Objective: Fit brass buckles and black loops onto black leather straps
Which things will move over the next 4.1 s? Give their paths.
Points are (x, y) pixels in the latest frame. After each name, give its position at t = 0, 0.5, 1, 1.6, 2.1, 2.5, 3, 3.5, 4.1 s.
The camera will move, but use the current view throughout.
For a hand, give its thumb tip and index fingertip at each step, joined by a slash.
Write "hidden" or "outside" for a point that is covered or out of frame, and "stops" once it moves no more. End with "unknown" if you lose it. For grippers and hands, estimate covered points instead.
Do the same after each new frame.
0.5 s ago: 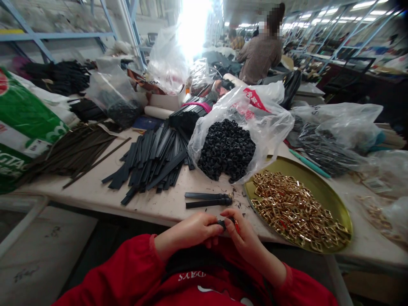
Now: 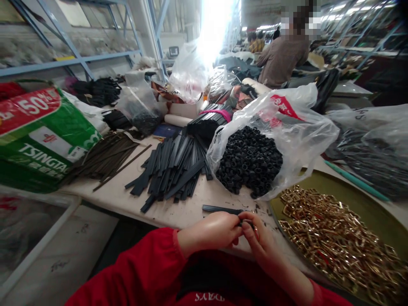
black leather strap: (242, 224) (225, 219) (233, 220) stops
black leather strap: hidden hidden (216, 215) (222, 223) (230, 209) (237, 214) (242, 226) (243, 237) (244, 239)
small black loop: hidden hidden hidden hidden (248, 196) (248, 207) (248, 225) (248, 238) (246, 237)
left hand: (245, 231)/(242, 245) (193, 172)/(194, 173) (228, 202)/(232, 207) (234, 212)/(238, 217) (239, 204)/(240, 212) (240, 217)/(240, 229) (241, 232)/(241, 239) (246, 241)/(244, 247) (247, 244)/(249, 250)
right hand: (244, 226)/(238, 221) (243, 200)/(241, 202) (250, 186)/(252, 187) (248, 188)/(253, 189) (248, 197)/(251, 200) (251, 208)/(249, 203) (252, 230)/(248, 222) (252, 239)/(249, 234) (249, 241)/(244, 238)

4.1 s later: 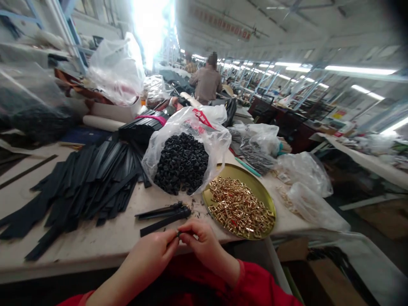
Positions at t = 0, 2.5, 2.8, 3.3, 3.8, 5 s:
black leather strap: (177, 235) (170, 268) (182, 249) (181, 226) (168, 222) (176, 247)
left hand: (179, 239)/(183, 244) (177, 277)/(170, 280) (190, 253)/(185, 262) (183, 225)/(185, 236) (172, 223)/(175, 232) (175, 259)/(178, 267)
right hand: (180, 236)/(177, 234) (237, 250)/(235, 244) (261, 232)/(257, 232) (201, 183)/(204, 182) (189, 194)/(196, 195) unknown

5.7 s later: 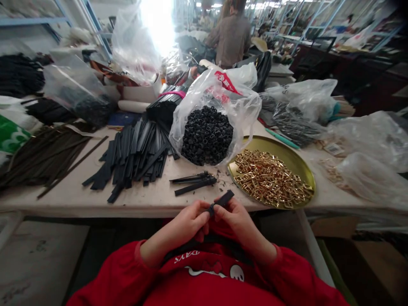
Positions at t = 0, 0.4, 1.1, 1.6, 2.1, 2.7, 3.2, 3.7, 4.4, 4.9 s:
black leather strap: (215, 206) (209, 191) (222, 189) (256, 181) (273, 188) (229, 194) (218, 194) (216, 203) (213, 205) (211, 204)
brass buckle: hidden hidden hidden (273, 192) (300, 197) (243, 200) (231, 186) (222, 195) (215, 202) (206, 204)
left hand: (212, 212)/(214, 212) (213, 192)/(210, 203) (224, 191)/(222, 199) (261, 190)/(254, 195) (279, 202)/(268, 208) (236, 200)/(235, 202) (220, 197)/(219, 206) (214, 207)/(212, 216) stops
right hand: (214, 208)/(215, 203) (254, 185)/(251, 181) (248, 175)/(249, 175) (271, 203)/(265, 187) (301, 196)/(300, 191) (244, 203)/(240, 193) (234, 190)/(233, 186) (226, 194)/(222, 193) (219, 202)/(217, 197) (215, 200)/(215, 206)

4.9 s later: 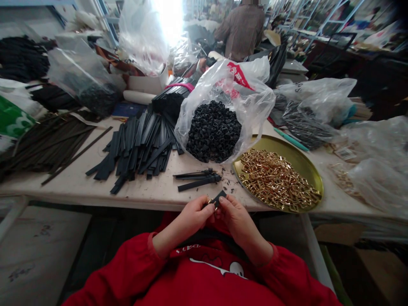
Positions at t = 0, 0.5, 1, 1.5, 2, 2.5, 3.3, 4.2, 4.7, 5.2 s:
black leather strap: (215, 202) (219, 203) (218, 199) (210, 182) (205, 164) (216, 189) (216, 200) (206, 206) (215, 233) (209, 248)
small black loop: hidden hidden hidden hidden (217, 156) (227, 185) (225, 202) (213, 205) hidden hidden
left hand: (217, 206)/(214, 213) (221, 208)/(216, 213) (217, 203)/(217, 209) (212, 183)/(213, 183) (207, 166)/(206, 170) (225, 191)/(218, 194) (218, 202)/(217, 194) (214, 210)/(212, 206) (218, 242)/(220, 234) (210, 257)/(214, 246)
right hand: (220, 199)/(219, 205) (224, 200)/(223, 205) (220, 197)/(222, 200) (224, 163)/(222, 170) (215, 158)/(221, 160) (229, 185)/(227, 183) (233, 195)/(224, 200) (215, 199)/(216, 197) (215, 238)/(217, 238) (214, 245)/(207, 240)

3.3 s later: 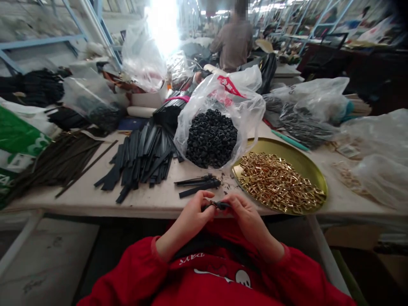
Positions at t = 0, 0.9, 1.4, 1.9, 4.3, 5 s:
black leather strap: (213, 205) (203, 211) (214, 238) (209, 253) hidden hidden
small black loop: (221, 206) (210, 210) hidden hidden hidden hidden
left hand: (215, 206)/(214, 199) (211, 214)/(209, 211) (216, 246)/(219, 239) (209, 262)/(213, 251) (188, 139)/(187, 141) (169, 158)/(166, 160)
right hand: (228, 198)/(221, 204) (212, 204)/(214, 202) (214, 243)/(216, 243) (213, 250)/(207, 246) (293, 184)/(287, 177) (212, 166)/(208, 165)

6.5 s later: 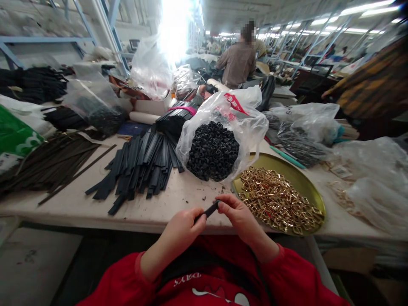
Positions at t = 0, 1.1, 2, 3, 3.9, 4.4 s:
black leather strap: (207, 212) (218, 205) (213, 211) (209, 204) (214, 212) (213, 210)
brass buckle: hidden hidden (221, 203) (211, 201) (208, 214) hidden
left hand: (205, 216)/(202, 227) (216, 206)/(218, 214) (210, 213)/(210, 221) (211, 205)/(214, 210) (213, 214)/(212, 223) (214, 213)/(206, 221)
right hand: (218, 204)/(217, 199) (256, 193)/(256, 189) (223, 200)/(222, 197) (213, 198)/(214, 196) (217, 207)/(217, 214) (211, 213)/(216, 215)

